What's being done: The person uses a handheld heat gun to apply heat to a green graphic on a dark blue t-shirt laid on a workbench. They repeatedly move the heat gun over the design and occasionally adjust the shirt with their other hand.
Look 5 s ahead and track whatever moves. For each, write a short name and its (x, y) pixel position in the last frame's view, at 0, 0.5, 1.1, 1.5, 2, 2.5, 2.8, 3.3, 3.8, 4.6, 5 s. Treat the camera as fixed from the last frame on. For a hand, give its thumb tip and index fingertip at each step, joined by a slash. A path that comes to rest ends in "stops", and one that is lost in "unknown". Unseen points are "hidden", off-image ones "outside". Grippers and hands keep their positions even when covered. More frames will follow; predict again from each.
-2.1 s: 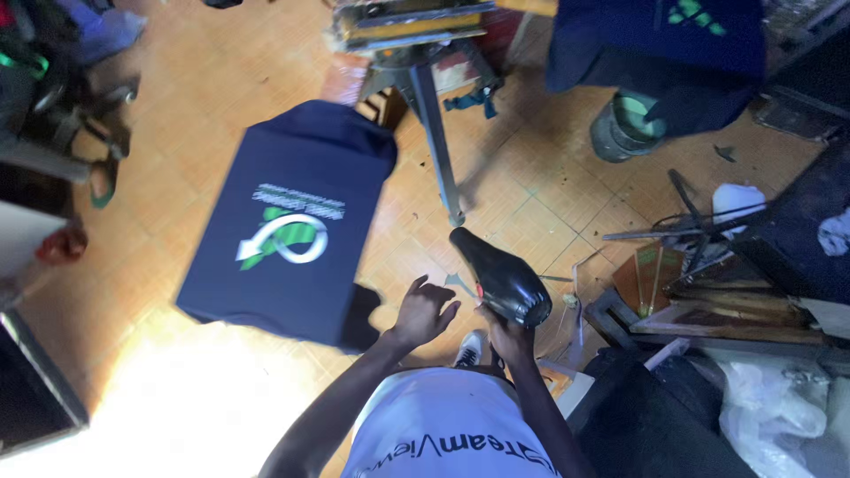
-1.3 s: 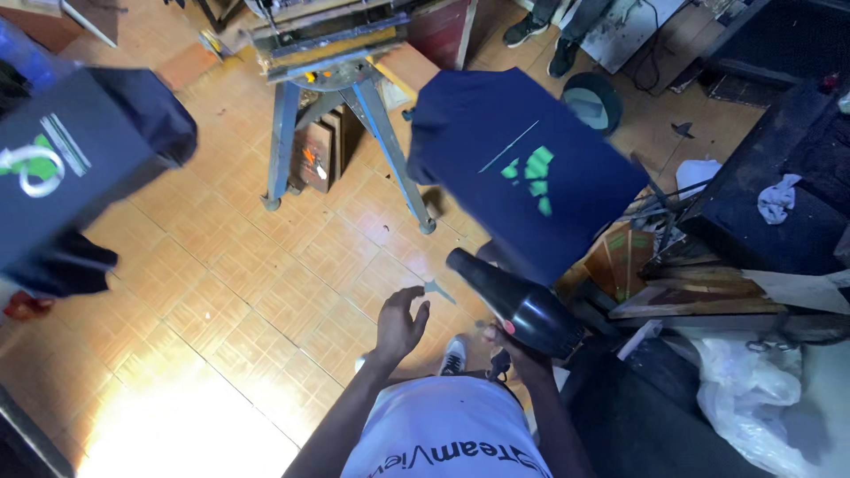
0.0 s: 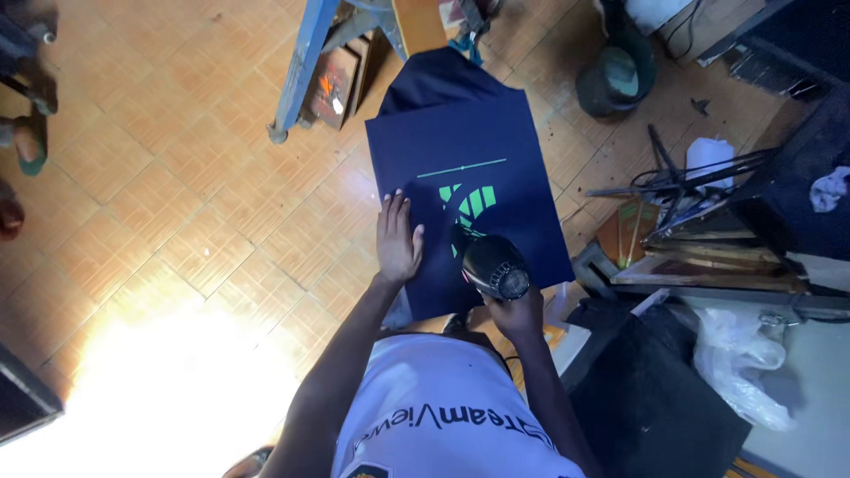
black heat gun: (491, 264) (516, 251) (523, 216) (542, 220) (526, 214) (526, 221) (542, 206) (499, 200) (455, 182) (509, 196) (513, 218)
left hand: (422, 224)/(409, 200) (420, 228)/(404, 206) (426, 228)/(412, 210) (426, 228)/(414, 211) (430, 227)/(417, 211) (426, 227)/(413, 211) (424, 227)/(411, 211) (429, 225)/(413, 205) (434, 235)/(411, 212) (434, 240)/(412, 219) (438, 288)/(412, 272)
right hand: (484, 289)/(496, 290) (508, 283)/(514, 286) (515, 247)/(522, 252) (534, 252)/(536, 250) (522, 245)/(528, 249) (519, 250)/(521, 252) (531, 239)/(537, 252) (493, 231)/(501, 241) (456, 209)/(470, 219) (505, 234)/(514, 241) (513, 251)/(526, 260)

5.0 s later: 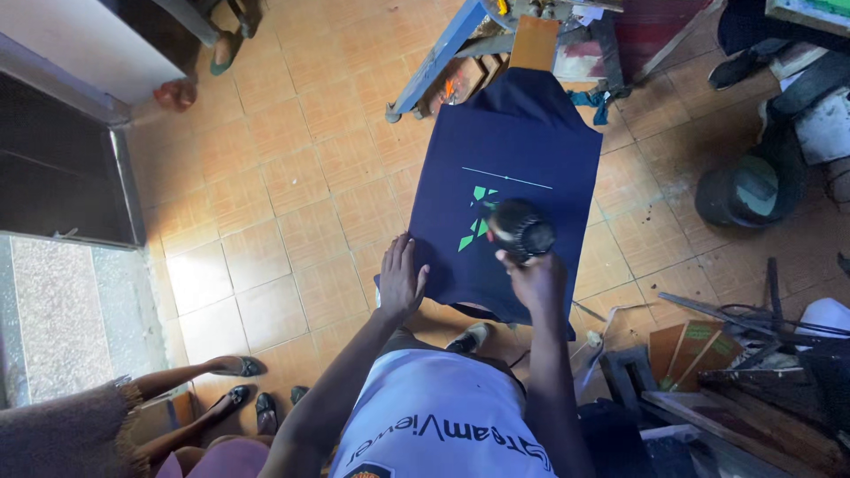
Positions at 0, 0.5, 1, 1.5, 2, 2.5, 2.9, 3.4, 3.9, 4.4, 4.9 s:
black heat gun: (518, 228) (492, 273) (543, 255) (566, 248) (542, 238) (519, 220) (531, 201) (513, 181) (564, 203) (529, 252) (587, 250)
left hand: (428, 265)/(413, 240) (437, 230)/(424, 209) (428, 266)/(418, 240) (443, 252)/(444, 237) (446, 230)/(445, 217) (445, 223)/(446, 207) (451, 212)/(448, 185) (460, 196)/(458, 172) (450, 212)/(446, 188) (458, 214)/(457, 192) (516, 261)/(514, 221)
right hand: (504, 258)/(514, 274) (485, 299)/(492, 293) (518, 277)/(525, 285) (532, 272)/(539, 282) (521, 269)/(529, 273) (502, 243)/(508, 257) (511, 220)/(519, 231) (502, 203)/(512, 216) (544, 225)/(555, 248) (515, 272)/(530, 294) (559, 271)/(571, 288)

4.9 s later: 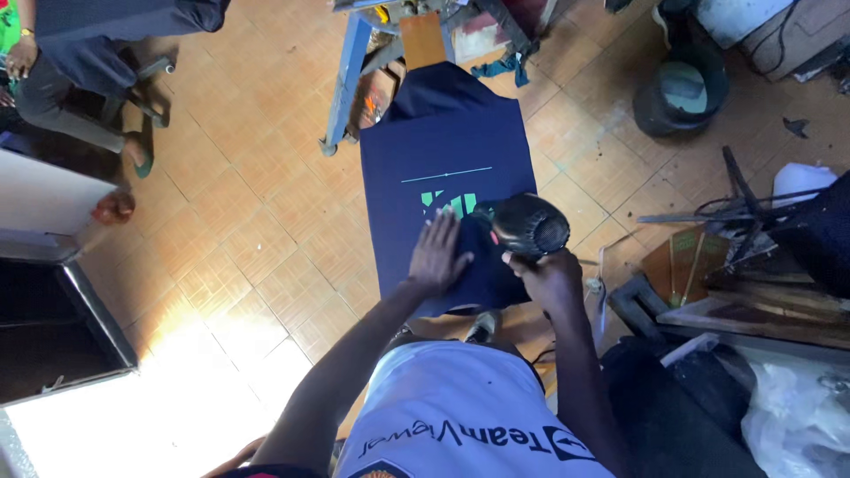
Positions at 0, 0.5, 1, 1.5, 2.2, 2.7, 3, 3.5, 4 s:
black heat gun: (526, 224) (472, 238) (501, 223) (522, 240) (478, 248) (502, 260) (465, 261) (456, 206) (454, 230)
left hand: (472, 256)/(456, 219) (398, 264)/(366, 247) (420, 241)/(391, 219) (439, 284)/(426, 259) (398, 264)/(372, 247) (416, 260)/(394, 236) (372, 270)/(369, 263) (382, 280)/(377, 268) (389, 265)/(384, 255)
right hand: (508, 254)/(526, 266) (466, 258)/(485, 276) (489, 248)/(518, 273) (503, 269)/(514, 258) (462, 276)/(474, 264) (483, 283)/(491, 267) (463, 285)/(467, 277) (452, 232)/(462, 227) (442, 259)/(452, 242)

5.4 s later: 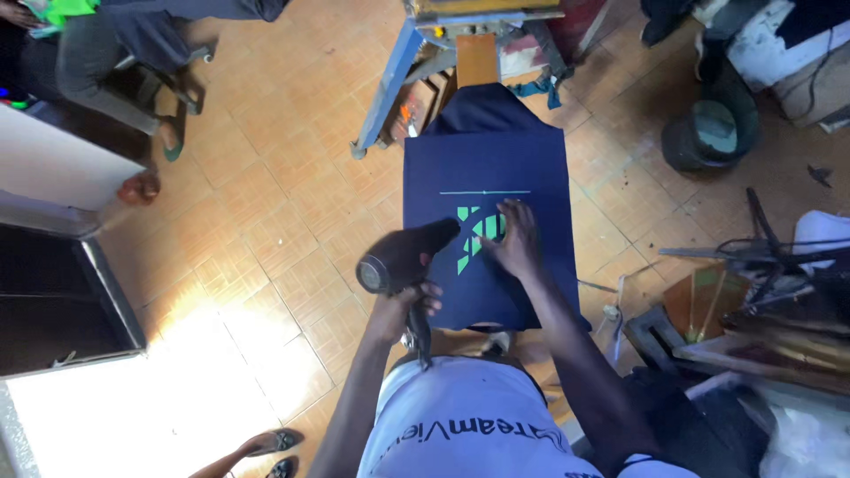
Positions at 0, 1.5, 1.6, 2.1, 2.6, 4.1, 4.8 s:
black heat gun: (404, 258) (431, 265) (428, 263) (419, 250) (556, 260) (588, 288) (654, 245)
navy t-shirt with green graphic: (487, 216) (487, 216) (487, 216) (487, 216) (484, 216) (192, 32) (192, 32)
navy t-shirt with green graphic: hidden hidden hidden hidden hidden (778, 128) (574, 202)
left hand: (428, 287)/(432, 282) (441, 302)/(449, 291) (440, 302)/(450, 293) (442, 279)/(447, 267) (475, 277)/(464, 255) (537, 258)/(550, 258) (538, 285)/(538, 266)
right hand: (478, 240)/(497, 207) (462, 261)/(499, 216) (466, 261)/(506, 216) (476, 271)/(504, 243) (516, 282)/(517, 277) (554, 310)/(559, 306) (625, 274)/(630, 274)

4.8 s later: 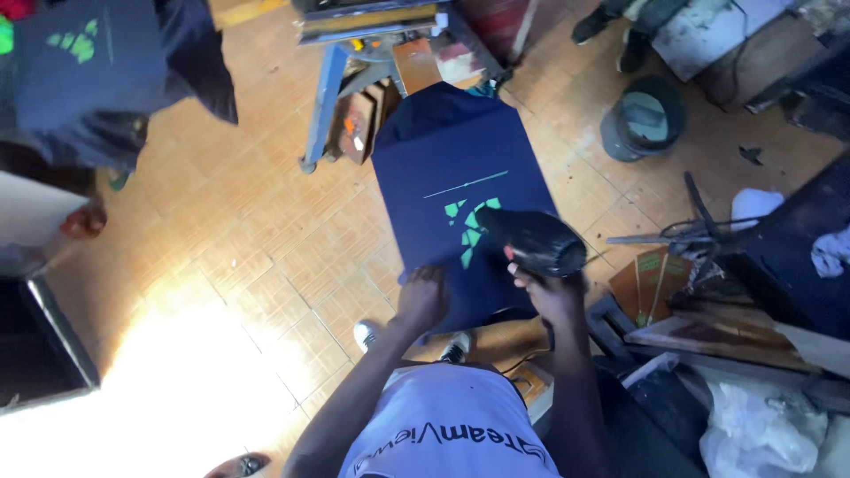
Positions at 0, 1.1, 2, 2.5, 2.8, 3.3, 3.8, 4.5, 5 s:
black heat gun: (535, 242) (390, 264) (413, 240) (373, 212) (349, 213) (428, 196) (347, 213) (418, 236) (394, 250)
navy t-shirt with green graphic: (467, 206) (396, 225) (405, 225) stops
left hand: (443, 290)/(444, 271) (330, 265)/(329, 247) (333, 260)/(319, 235) (333, 260)/(317, 233) (332, 260)/(320, 233) (330, 257)/(318, 233) (333, 258)/(321, 236) (336, 260)/(326, 240) (329, 264)/(324, 245)
right hand: (511, 273)/(518, 272) (379, 290)/(387, 298) (411, 270)/(421, 273) (366, 238)/(382, 257) (346, 235)/(364, 240) (409, 222)/(423, 232) (345, 240)/(360, 243) (410, 264)/(427, 274) (393, 278)/(411, 294)

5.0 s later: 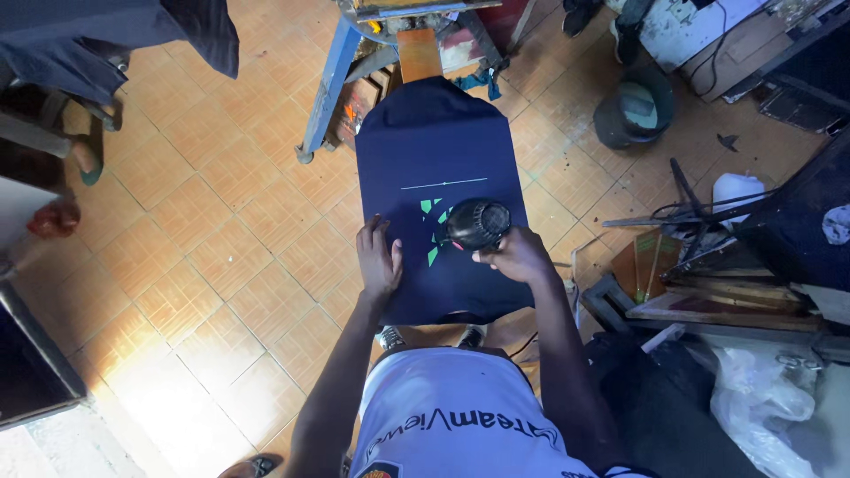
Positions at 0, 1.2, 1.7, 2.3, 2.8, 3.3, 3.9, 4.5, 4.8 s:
black heat gun: (475, 224) (477, 226) (514, 215) (471, 230) (522, 224) (450, 207) (452, 216) (481, 229) (487, 224)
left hand: (397, 243)/(389, 224) (450, 288)/(430, 250) (465, 232)/(444, 189) (401, 284)/(373, 262) (478, 283)/(467, 236) (393, 284)/(360, 257) (400, 241)/(362, 213) (403, 263)/(365, 234) (440, 280)/(407, 243)
right hand: (476, 253)/(494, 267) (483, 255)/(494, 252) (508, 241)/(521, 245) (476, 252)/(488, 250) (510, 251)/(526, 254) (446, 238)/(452, 238) (445, 244)/(452, 248) (477, 252)/(484, 253) (489, 248)/(499, 250)

